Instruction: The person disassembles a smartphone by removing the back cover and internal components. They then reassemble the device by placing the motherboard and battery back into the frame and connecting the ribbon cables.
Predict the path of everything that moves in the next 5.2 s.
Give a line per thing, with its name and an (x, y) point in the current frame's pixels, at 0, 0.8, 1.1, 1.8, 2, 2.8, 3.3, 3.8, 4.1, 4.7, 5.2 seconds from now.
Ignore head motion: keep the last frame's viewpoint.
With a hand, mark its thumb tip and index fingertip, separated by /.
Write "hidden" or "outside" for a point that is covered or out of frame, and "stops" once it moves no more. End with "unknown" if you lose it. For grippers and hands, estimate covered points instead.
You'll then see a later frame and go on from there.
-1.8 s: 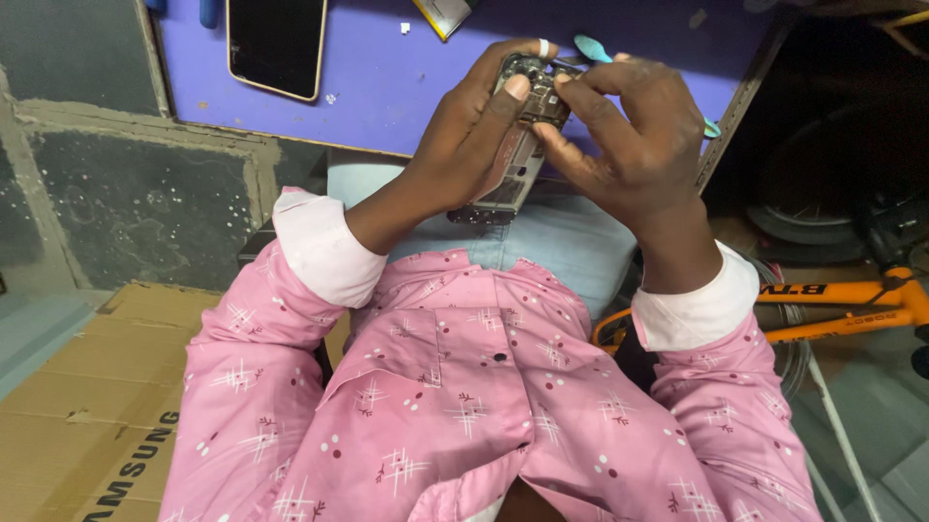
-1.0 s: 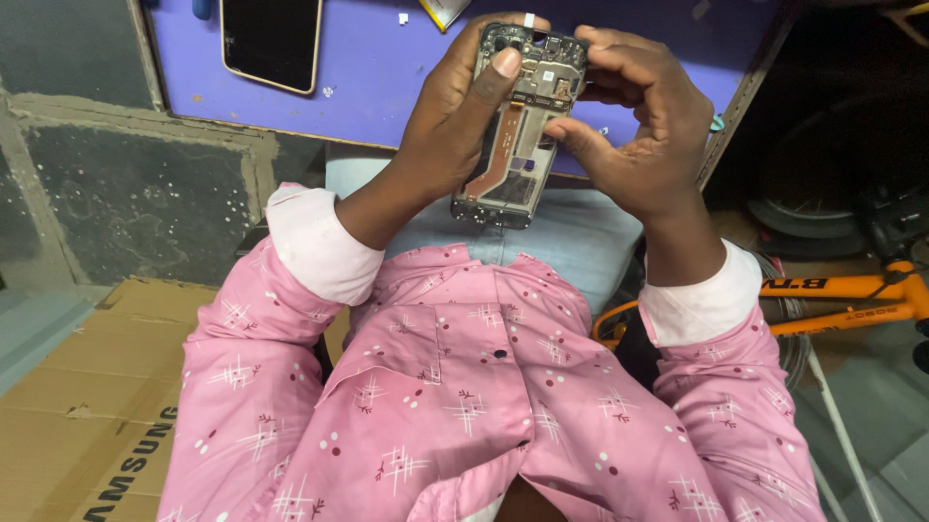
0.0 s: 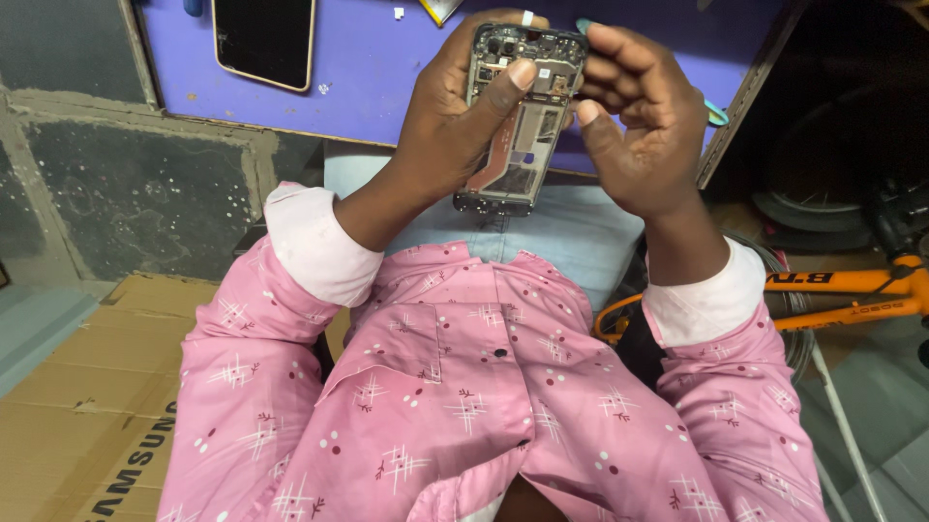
left hand: (523, 70)/(531, 39) (531, 80)/(534, 40) (531, 83)/(535, 41) (531, 80)/(533, 44) (535, 85)/(535, 46) (536, 87)/(537, 42) (537, 86)/(544, 41) (543, 96)/(547, 47) stops
right hand: (577, 103)/(599, 41) (571, 93)/(601, 45) (571, 93)/(604, 49) (577, 89)/(601, 51) (574, 86)/(604, 51) (582, 82)/(600, 54) (585, 84)/(602, 56) (594, 75)/(606, 62) stops

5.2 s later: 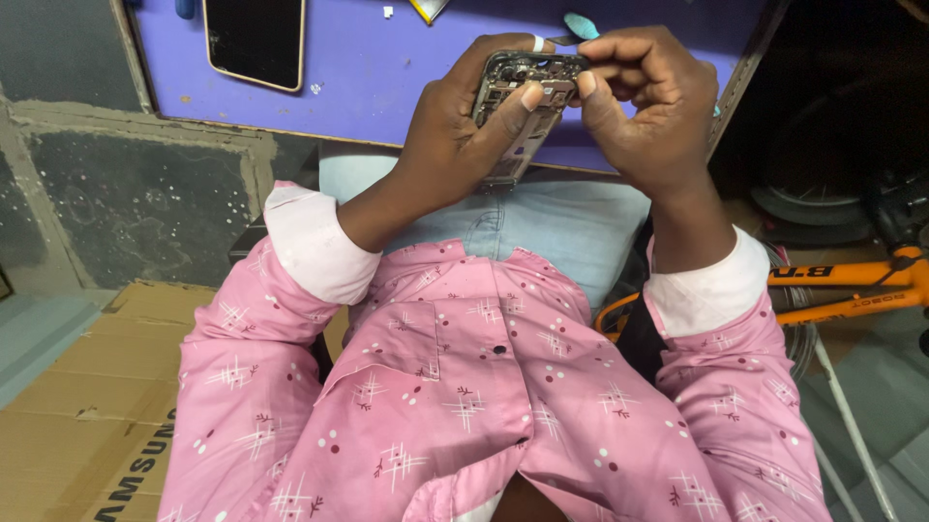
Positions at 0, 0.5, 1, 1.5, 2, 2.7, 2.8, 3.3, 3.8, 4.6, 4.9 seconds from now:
left hand: (533, 96)/(536, 47) (531, 94)/(534, 45) (532, 94)/(534, 48) (531, 96)/(534, 47) (533, 95)/(533, 48) (534, 96)/(534, 50) (535, 95)/(535, 48) (533, 96)/(533, 46) (532, 97)/(533, 48) (515, 100)/(516, 24) (520, 102)/(517, 35)
right hand: (580, 76)/(594, 58) (583, 74)/(591, 56) (576, 78)/(591, 57) (578, 75)/(589, 57) (579, 74)/(591, 56) (575, 78)/(590, 57) (575, 76)/(589, 55) (574, 79)/(589, 52) (575, 76)/(592, 58) (574, 77)/(603, 11) (573, 87)/(609, 22)

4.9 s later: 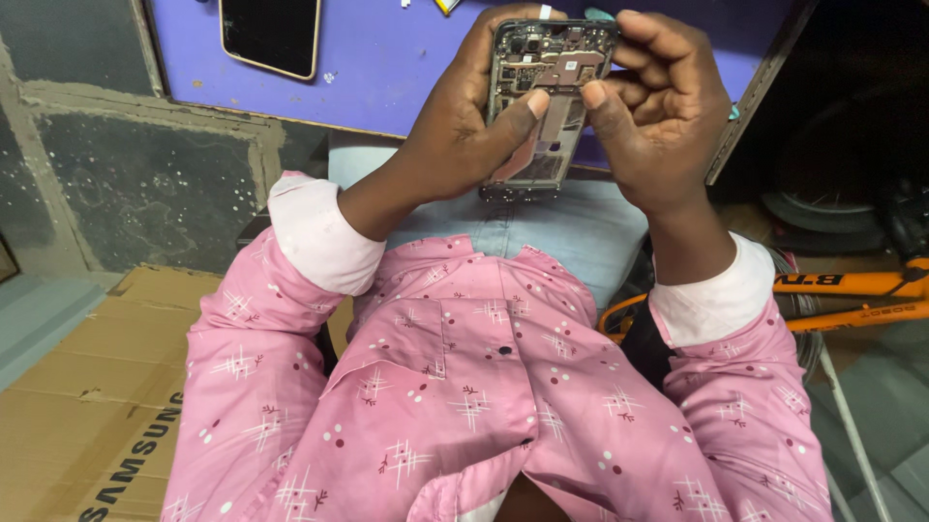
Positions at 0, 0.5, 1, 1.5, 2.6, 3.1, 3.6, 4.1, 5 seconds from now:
opened smartphone frame with motherboard: (541, 110) (533, 110) (538, 110) (559, 164) (578, 141) (561, 120) (526, 104) (548, 111) (534, 107)
pink phone battery with yellow edge: (447, 4) (447, 4) (447, 4) (447, 4) hidden hidden (650, 23) (636, 37) (615, 58)
left hand: (539, 100)/(540, 31) (525, 97)/(529, 35) (532, 102)/(532, 21) (572, 150)/(592, 87) (583, 91)/(616, 22) (496, 15)/outside outside outside outside
right hand: (594, 86)/(633, 22) (576, 94)/(616, 37) (583, 79)/(620, 18) (627, 19)/outside (524, 43)/(497, 12) (567, 89)/(568, 66) (644, 43)/(686, 37) (583, 110)/(597, 78) (613, 89)/(618, 67)

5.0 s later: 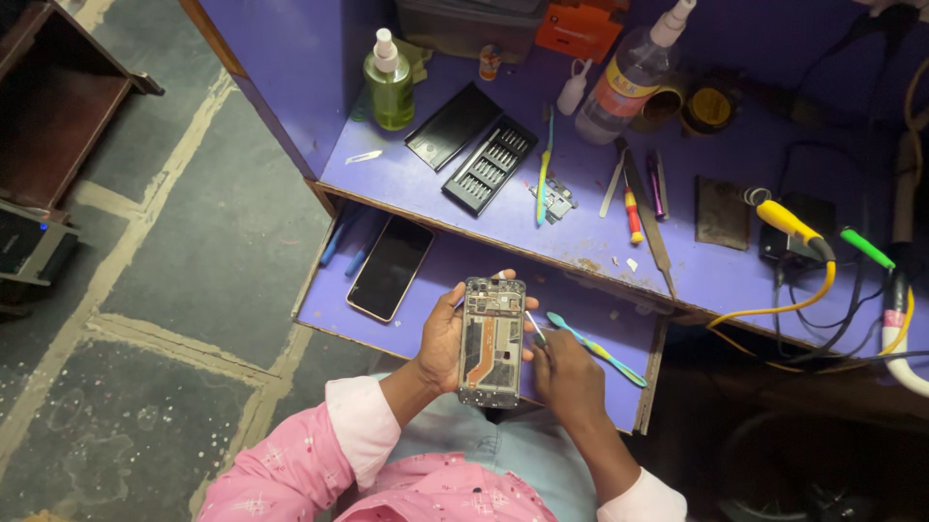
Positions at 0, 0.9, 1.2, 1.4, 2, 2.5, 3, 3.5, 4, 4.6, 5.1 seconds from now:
opened smartphone frame with motherboard: (491, 342) (486, 340) (489, 338) (490, 337) (490, 337) (484, 324) (499, 336) (503, 341) stops
pink phone battery with yellow edge: (536, 329) (561, 325) (566, 319) (568, 318) (567, 331) (513, 364) (501, 358) stops
left hand: (461, 281)/(515, 272) (459, 282)/(511, 282) (461, 282)/(517, 288) (462, 283)/(520, 295) (463, 284)/(519, 302) (456, 280)/(506, 286) (477, 296)/(522, 308) (486, 307)/(526, 317) (514, 347)/(521, 309) (514, 344)/(522, 320) (514, 347)/(517, 318)
right hand: (538, 349)/(539, 337) (538, 345)/(588, 305) (551, 336)/(599, 301) (560, 333)/(600, 301) (593, 332)/(602, 309) (541, 365)/(553, 356) (521, 356)/(535, 347) (515, 351)/(529, 338) (527, 352)/(537, 346) (527, 347)/(538, 344) (526, 344)/(537, 336)

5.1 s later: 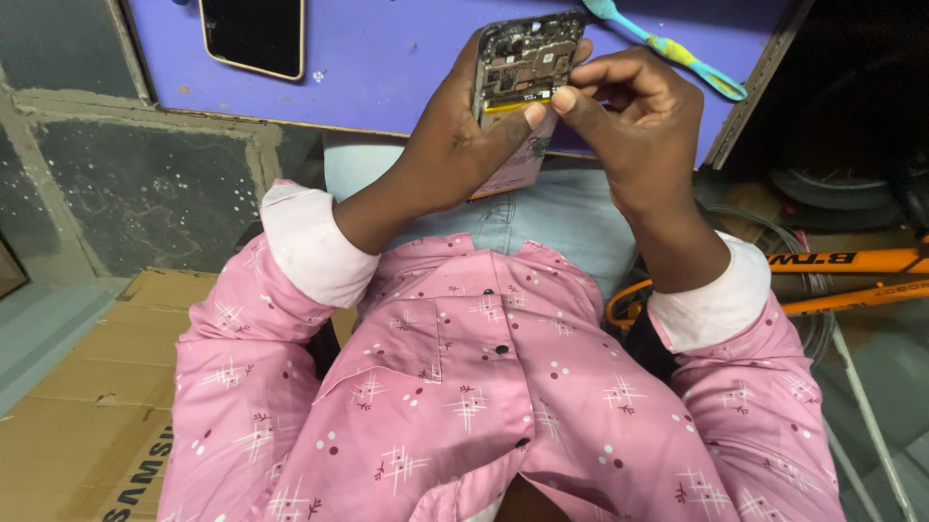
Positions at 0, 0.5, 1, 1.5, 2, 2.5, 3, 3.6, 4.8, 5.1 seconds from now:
opened smartphone frame with motherboard: (523, 104) (519, 103) (515, 106) (502, 111) (504, 115) (497, 115) (501, 123) (494, 115) (539, 122) (532, 150)
pink phone battery with yellow edge: (515, 148) (514, 147) (509, 150) (502, 153) (507, 155) (500, 155) (500, 160) (500, 153) (550, 137) (540, 173)
left hand: (540, 115)/(539, 52) (539, 107)/(538, 49) (535, 100)/(535, 48) (530, 90)/(525, 53) (530, 98)/(521, 57) (529, 99)/(518, 58) (535, 114)/(506, 73) (525, 105)/(483, 64) (527, 103)/(525, 49) (499, 131)/(482, 52)
right hand: (561, 96)/(580, 75) (562, 94)/(584, 82) (556, 98)/(575, 80) (549, 108)/(566, 86) (551, 110)/(566, 94) (544, 123)/(560, 100) (538, 141)/(573, 121) (521, 148)/(526, 139) (566, 155)/(581, 127) (565, 193)/(574, 153)

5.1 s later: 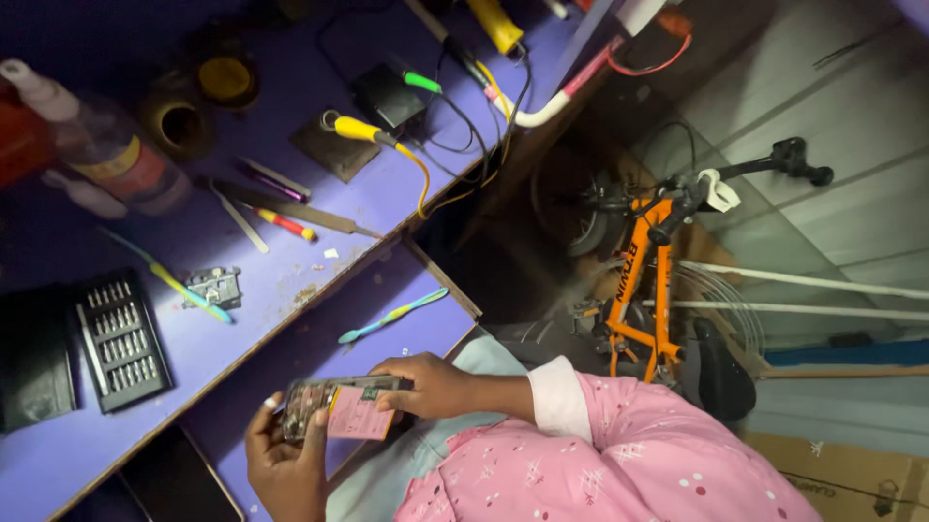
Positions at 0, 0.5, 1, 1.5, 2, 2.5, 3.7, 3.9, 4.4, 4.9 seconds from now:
opened smartphone frame with motherboard: (345, 407) (332, 382) (294, 374) (289, 378) (294, 367) (318, 369) hidden hidden hidden hidden
pink phone battery with yellow edge: (361, 412) (346, 390) (308, 387) (303, 391) (307, 376) (329, 378) hidden hidden hidden hidden
left hand: (319, 420)/(278, 400) (341, 411)/(329, 396) (303, 400)/(287, 390) (298, 397)/(283, 388) (300, 389)/(290, 378) (319, 397)/(309, 382) (277, 385)/(288, 377) (284, 383)/(289, 370) (303, 383)/(292, 361) (251, 407)/(270, 369)
right hand: (380, 406)/(369, 384) (376, 395)/(375, 354) outside outside outside (370, 387)/(364, 371) outside (29, 267)/(17, 267) (40, 260)/(20, 260) (285, 399)/(203, 333)

